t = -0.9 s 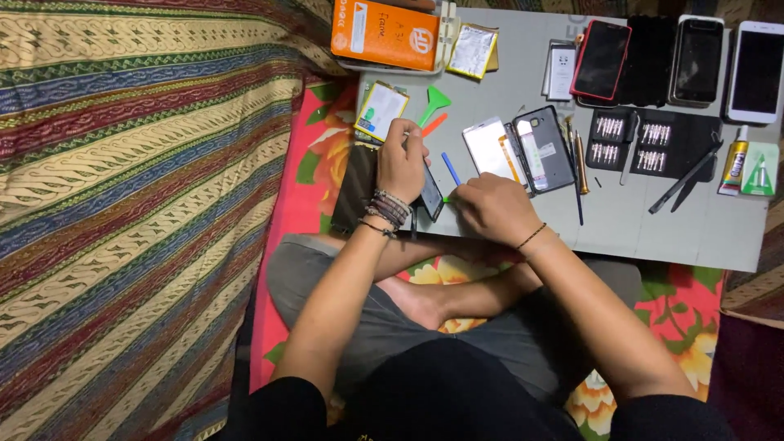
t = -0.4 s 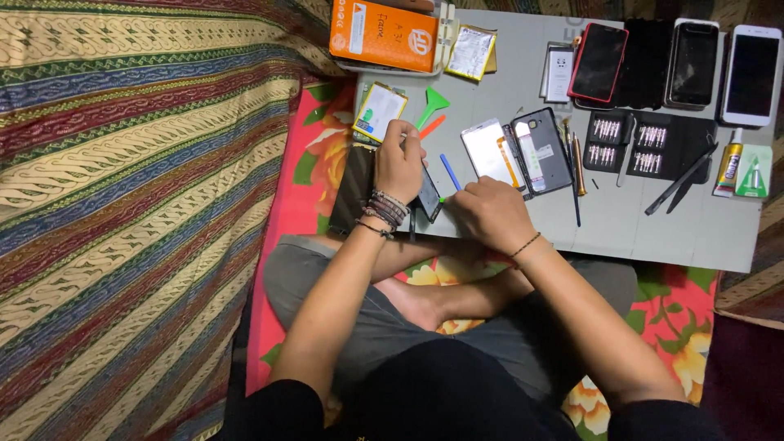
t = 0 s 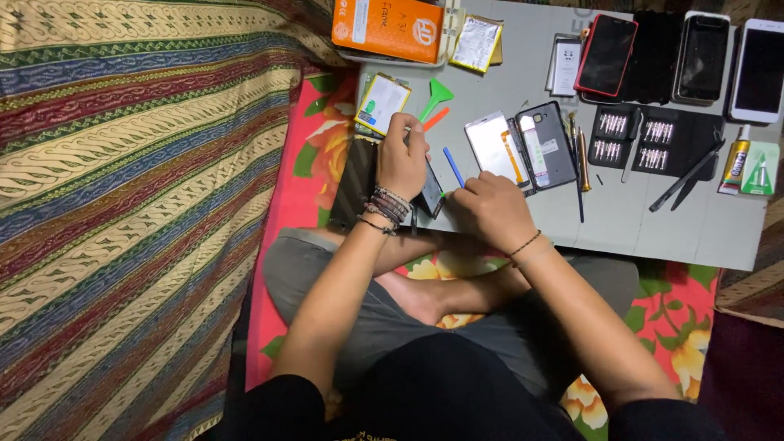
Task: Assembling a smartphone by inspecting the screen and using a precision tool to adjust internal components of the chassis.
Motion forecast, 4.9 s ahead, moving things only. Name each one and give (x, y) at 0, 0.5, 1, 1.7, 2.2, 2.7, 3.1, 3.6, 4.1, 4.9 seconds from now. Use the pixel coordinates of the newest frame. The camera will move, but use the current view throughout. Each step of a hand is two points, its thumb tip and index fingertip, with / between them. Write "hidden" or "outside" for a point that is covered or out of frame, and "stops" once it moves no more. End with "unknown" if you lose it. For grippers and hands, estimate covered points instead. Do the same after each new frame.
black smartphone: (424, 183) (426, 183) (423, 181) (423, 190) (421, 188) (416, 186) (413, 185) (414, 189) (417, 194) (418, 209)
left hand: (414, 127)/(421, 132) (408, 128)/(411, 130) (418, 131)/(403, 130) (410, 145)/(401, 142) (405, 148)/(396, 143) (396, 143)/(389, 143) (393, 142)/(385, 142) (399, 151)/(394, 146) (424, 169)/(421, 160) (435, 201)/(427, 186)
right hand: (464, 198)/(455, 198) (467, 199)/(468, 199) (466, 203)/(466, 202) (454, 202)/(460, 209) (454, 207)/(457, 211) (444, 196)/(447, 203) (454, 196)/(456, 202) (455, 199)/(453, 201) (457, 220)/(453, 216) (454, 215)/(456, 220)

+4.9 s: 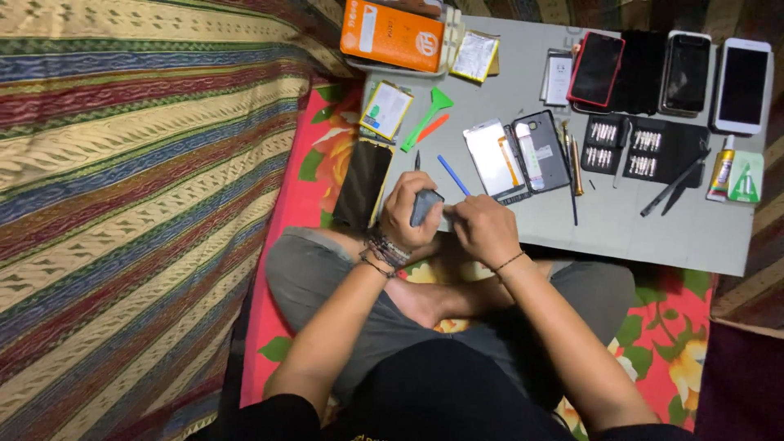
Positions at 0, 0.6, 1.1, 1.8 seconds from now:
right hand: (459, 219)/(461, 223) (456, 220)/(457, 219) (459, 213)/(460, 213) (470, 248)/(462, 242)

